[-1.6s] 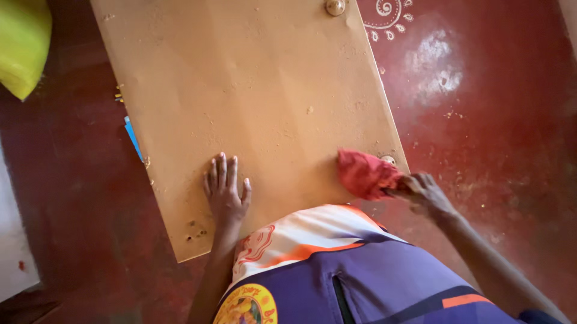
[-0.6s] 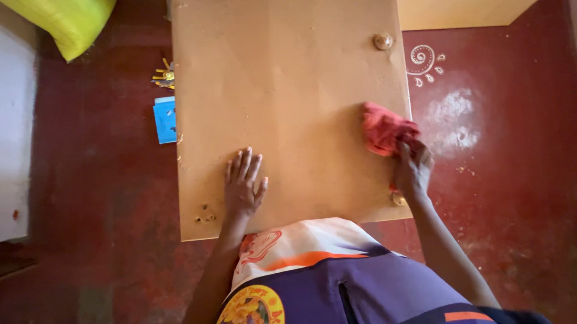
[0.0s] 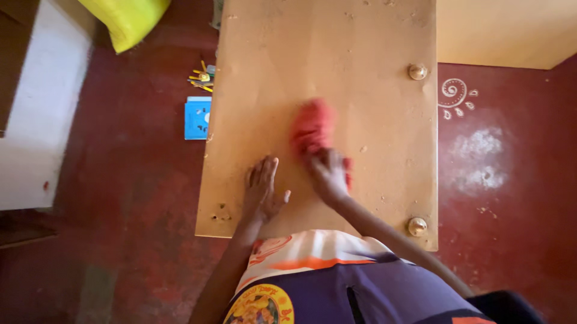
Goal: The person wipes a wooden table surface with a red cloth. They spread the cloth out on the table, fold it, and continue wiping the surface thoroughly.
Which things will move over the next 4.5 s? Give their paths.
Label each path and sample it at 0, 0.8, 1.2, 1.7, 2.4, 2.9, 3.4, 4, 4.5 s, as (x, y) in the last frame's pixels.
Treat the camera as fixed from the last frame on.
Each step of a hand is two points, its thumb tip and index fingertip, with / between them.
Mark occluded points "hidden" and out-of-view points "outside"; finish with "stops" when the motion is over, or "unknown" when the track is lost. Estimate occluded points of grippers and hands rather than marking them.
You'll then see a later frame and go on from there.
red cloth: (314, 133) (247, 105) (238, 179) (245, 116) (284, 173) (316, 107) (296, 102) (244, 164) (246, 109)
left hand: (289, 191)/(273, 159) (248, 120)/(250, 92) (247, 202)/(238, 177) (248, 120)/(231, 105) (271, 170)/(278, 158) (328, 126)/(326, 113) (282, 114)/(285, 102) (248, 190)/(244, 173) (239, 116)/(229, 101)
right hand: (313, 167)/(315, 154) (349, 214)/(344, 194) stops

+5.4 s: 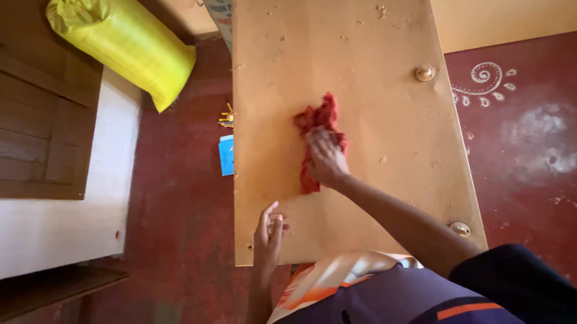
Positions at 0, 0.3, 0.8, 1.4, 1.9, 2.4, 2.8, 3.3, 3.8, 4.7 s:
red cloth: (320, 133) (329, 136) (487, 189) (389, 148) (294, 132) (334, 100) (434, 143) (351, 179) (350, 116) (364, 174)
left hand: (279, 218)/(277, 204) (298, 201)/(291, 184) (282, 225)/(273, 204) (302, 219)/(280, 184) (311, 220)/(282, 182) (307, 225)/(281, 185) stops
right hand: (308, 166)/(308, 136) (322, 170)/(316, 146) (487, 192)/(506, 174) (390, 167)/(413, 137) (292, 164)/(286, 144) (345, 122)/(339, 105) (440, 168)/(441, 150) (357, 212)/(338, 194) (363, 140)/(349, 122) (359, 203)/(347, 182)

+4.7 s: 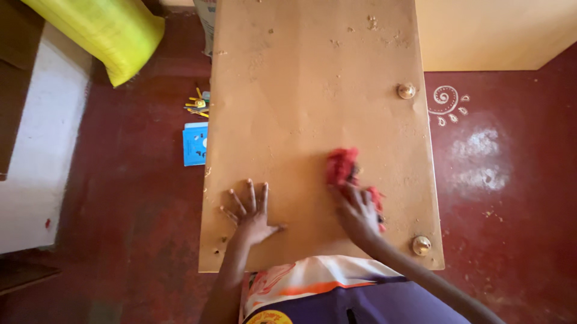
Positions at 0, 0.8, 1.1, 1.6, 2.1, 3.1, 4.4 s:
red cloth: (350, 180) (411, 164) (386, 143) (223, 178) (212, 220) (259, 107) (392, 188)
left hand: (287, 229)/(264, 184) (246, 247)/(195, 213) (249, 251)/(195, 217) (232, 232)/(190, 219) (210, 227)/(189, 222) (240, 235)/(211, 213) (239, 244)/(205, 218)
right hand: (341, 209)/(332, 187) (408, 191)/(408, 172) (372, 162)/(371, 148) (230, 208)/(212, 198) (232, 248)/(216, 244) (270, 126)/(259, 121) (375, 215)/(377, 197)

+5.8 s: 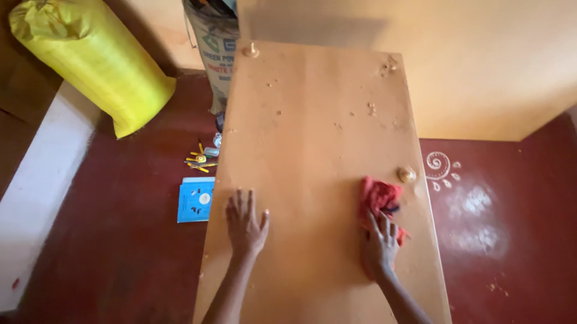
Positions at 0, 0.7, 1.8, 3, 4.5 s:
red cloth: (380, 203) (265, 104) (263, 80) (431, 230) (344, 225)
left hand: (266, 211)/(249, 190) (275, 204)/(261, 179) (274, 198)/(260, 173) (267, 199)/(255, 177) (252, 301)/(241, 274)
right hand: (364, 229)/(368, 213) (273, 131)/(264, 113) (250, 102)/(247, 85) (435, 252)/(433, 230) (351, 255)/(349, 238)

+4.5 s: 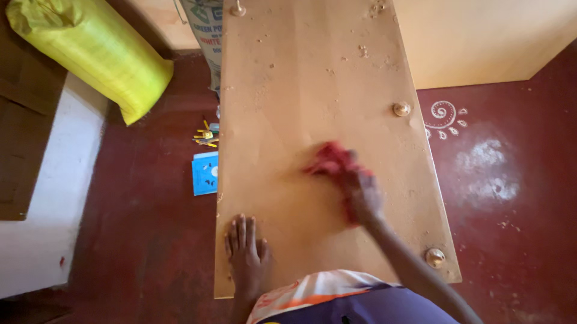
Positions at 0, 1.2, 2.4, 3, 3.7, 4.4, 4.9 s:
red cloth: (341, 169) (292, 170) (269, 186) (385, 158) (272, 211) (403, 163) (355, 197)
right hand: (350, 196)/(346, 180) (312, 191)/(296, 172) (299, 223)/(274, 206) (389, 178)/(390, 163) (295, 240)/(272, 229) (405, 183)/(407, 172) (353, 217)/(358, 196)

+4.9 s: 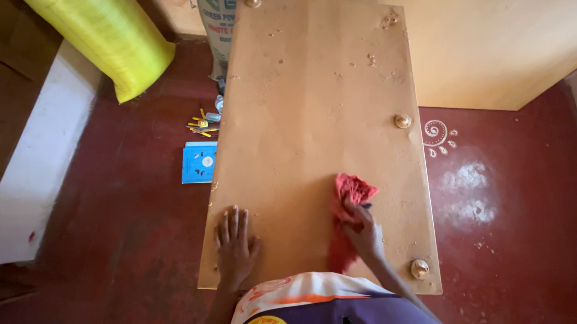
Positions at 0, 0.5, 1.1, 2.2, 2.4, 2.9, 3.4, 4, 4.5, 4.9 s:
red cloth: (350, 205) (362, 92) (310, 157) (411, 177) (401, 207) (267, 186) (365, 218) (355, 174) (237, 177) (399, 151)
left hand: (256, 236)/(243, 210) (257, 237)/(243, 209) (254, 233)/(241, 205) (256, 236)/(243, 209) (257, 236)/(243, 208) (257, 236)/(233, 209) (255, 236)/(233, 212) (255, 241)/(239, 215) (251, 248)/(239, 223) (250, 247)/(237, 222)
right hand: (345, 224)/(353, 205) (357, 142)/(360, 117) (339, 161)/(341, 153) (403, 200)/(415, 180) (391, 225)/(405, 208) (261, 220)/(261, 200) (376, 239)/(373, 220) (337, 188)/(351, 172) (257, 179)/(250, 165) (403, 170)/(409, 153)

